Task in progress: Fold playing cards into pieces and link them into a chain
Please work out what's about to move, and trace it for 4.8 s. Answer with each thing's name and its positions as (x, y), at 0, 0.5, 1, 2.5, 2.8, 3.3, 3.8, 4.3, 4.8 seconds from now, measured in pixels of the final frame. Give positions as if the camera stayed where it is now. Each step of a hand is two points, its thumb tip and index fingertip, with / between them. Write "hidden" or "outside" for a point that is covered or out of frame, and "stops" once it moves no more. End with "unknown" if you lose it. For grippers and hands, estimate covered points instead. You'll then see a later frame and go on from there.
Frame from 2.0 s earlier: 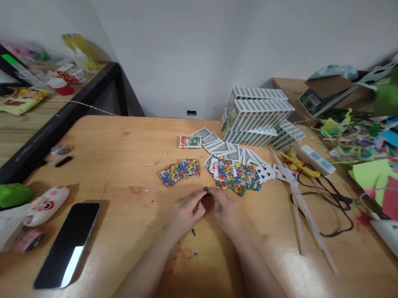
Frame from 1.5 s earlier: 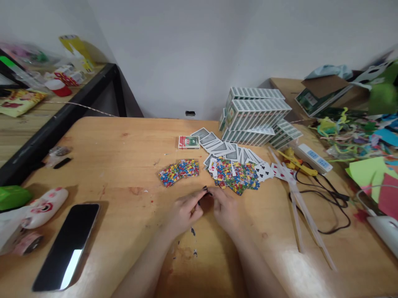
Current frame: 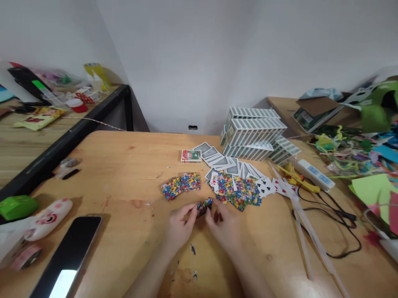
folded playing cards with multicolored backs: (204, 206) (204, 210) (200, 215) (203, 210) (204, 211) (205, 211) (207, 215) (207, 215) (206, 210)
left hand: (195, 210)/(200, 206) (193, 208)/(198, 205) (193, 210)/(198, 206) (202, 215)/(201, 195) (196, 213)/(198, 196) (196, 214)/(200, 197) (199, 215)/(203, 209) (197, 217)/(204, 208) (199, 210)/(201, 200)
right hand: (210, 211)/(210, 202) (213, 212)/(208, 209) (207, 213)/(200, 211) (210, 205)/(209, 205) (210, 208)/(208, 209) (213, 208)/(210, 208) (214, 210)/(208, 209) (215, 209)/(209, 208) (213, 205)/(211, 202)

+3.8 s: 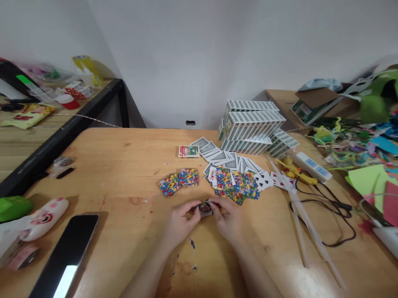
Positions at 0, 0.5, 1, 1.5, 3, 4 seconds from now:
left hand: (197, 210)/(202, 204) (196, 212)/(203, 203) (197, 205)/(199, 196) (196, 205)/(201, 193) (198, 207)/(200, 204) (197, 206)/(199, 204)
right hand: (212, 204)/(207, 204) (214, 204)/(208, 203) (212, 200)/(209, 196) (206, 205)/(201, 200) (208, 204)/(205, 205) (209, 207)/(202, 203)

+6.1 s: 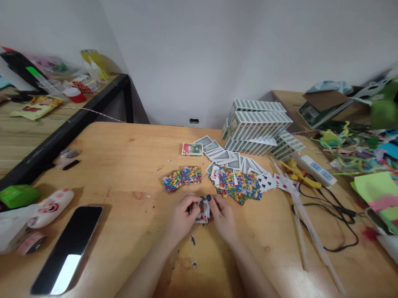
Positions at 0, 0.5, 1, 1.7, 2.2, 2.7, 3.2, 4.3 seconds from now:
folded playing cards with multicolored backs: (203, 210) (202, 207) (204, 207) (207, 206) (208, 205) (207, 203) (204, 205) (197, 200)
left hand: (195, 205)/(202, 203) (194, 200)/(198, 192) (198, 202)/(201, 200) (200, 205)/(204, 201) (199, 208)/(205, 200) (200, 206)/(204, 189) (196, 201)/(200, 197) (193, 196)/(193, 193)
right hand: (209, 199)/(205, 206) (210, 198)/(209, 201) (209, 203)/(206, 202) (214, 206)/(207, 200) (217, 204)/(209, 203) (218, 199)/(213, 198) (212, 199)/(208, 197) (205, 195)/(205, 194)

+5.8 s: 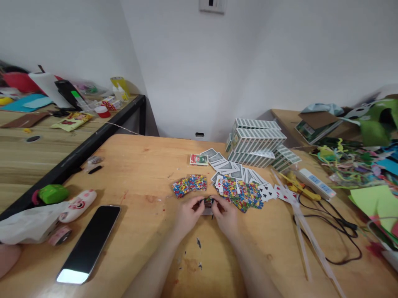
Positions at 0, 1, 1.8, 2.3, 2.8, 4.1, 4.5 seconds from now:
folded playing cards with multicolored backs: (208, 205) (208, 207) (207, 210) (204, 211) (201, 212) (208, 204) (206, 204)
left hand: (203, 204)/(206, 199) (203, 201)/(209, 196) (199, 198)/(204, 197) (200, 199)/(202, 197) (194, 198)/(194, 194) (207, 214)/(203, 217) (203, 214)/(201, 217)
right hand: (214, 204)/(209, 199) (216, 199)/(213, 196) (210, 206)/(203, 208) (208, 211)/(200, 211) (208, 219)/(199, 215) (211, 202)/(210, 194) (208, 203)/(206, 197)

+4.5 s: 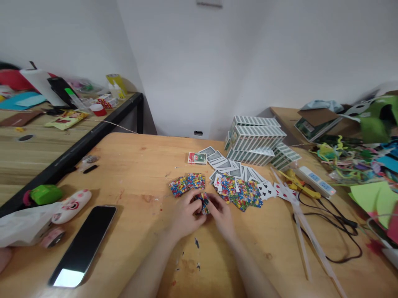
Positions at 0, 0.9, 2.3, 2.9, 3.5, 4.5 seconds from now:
left hand: (201, 214)/(199, 217) (206, 216)/(206, 216) (206, 203)/(208, 193) (209, 213)/(207, 192) (209, 217)/(208, 195) (198, 207)/(202, 190)
right hand: (206, 202)/(204, 196) (209, 204)/(209, 197) (205, 211)/(212, 193) (211, 209)/(212, 189) (209, 215)/(208, 190) (210, 202)/(209, 214)

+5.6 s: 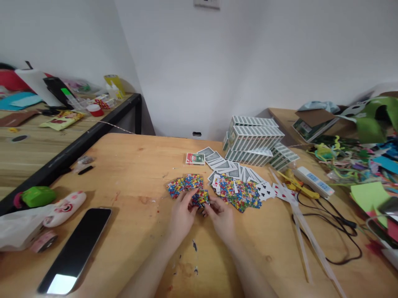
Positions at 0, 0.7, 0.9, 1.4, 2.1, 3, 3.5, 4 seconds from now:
folded playing cards with multicolored backs: (201, 199) (207, 205) (202, 205) (202, 204) (198, 214) (205, 210) (203, 213) (206, 208)
left hand: (194, 207)/(198, 190) (205, 213)/(210, 196) (200, 204)/(204, 200) (196, 201)/(199, 201) (198, 202)/(198, 205) (203, 205)/(203, 210) (199, 201)/(196, 218) (202, 204)/(195, 219)
right hand: (205, 205)/(204, 198) (212, 202)/(208, 197) (205, 209)/(201, 203) (206, 208)/(201, 203) (204, 208)/(198, 211) (210, 201)/(207, 209) (210, 203)/(210, 219) (213, 201)/(213, 215)

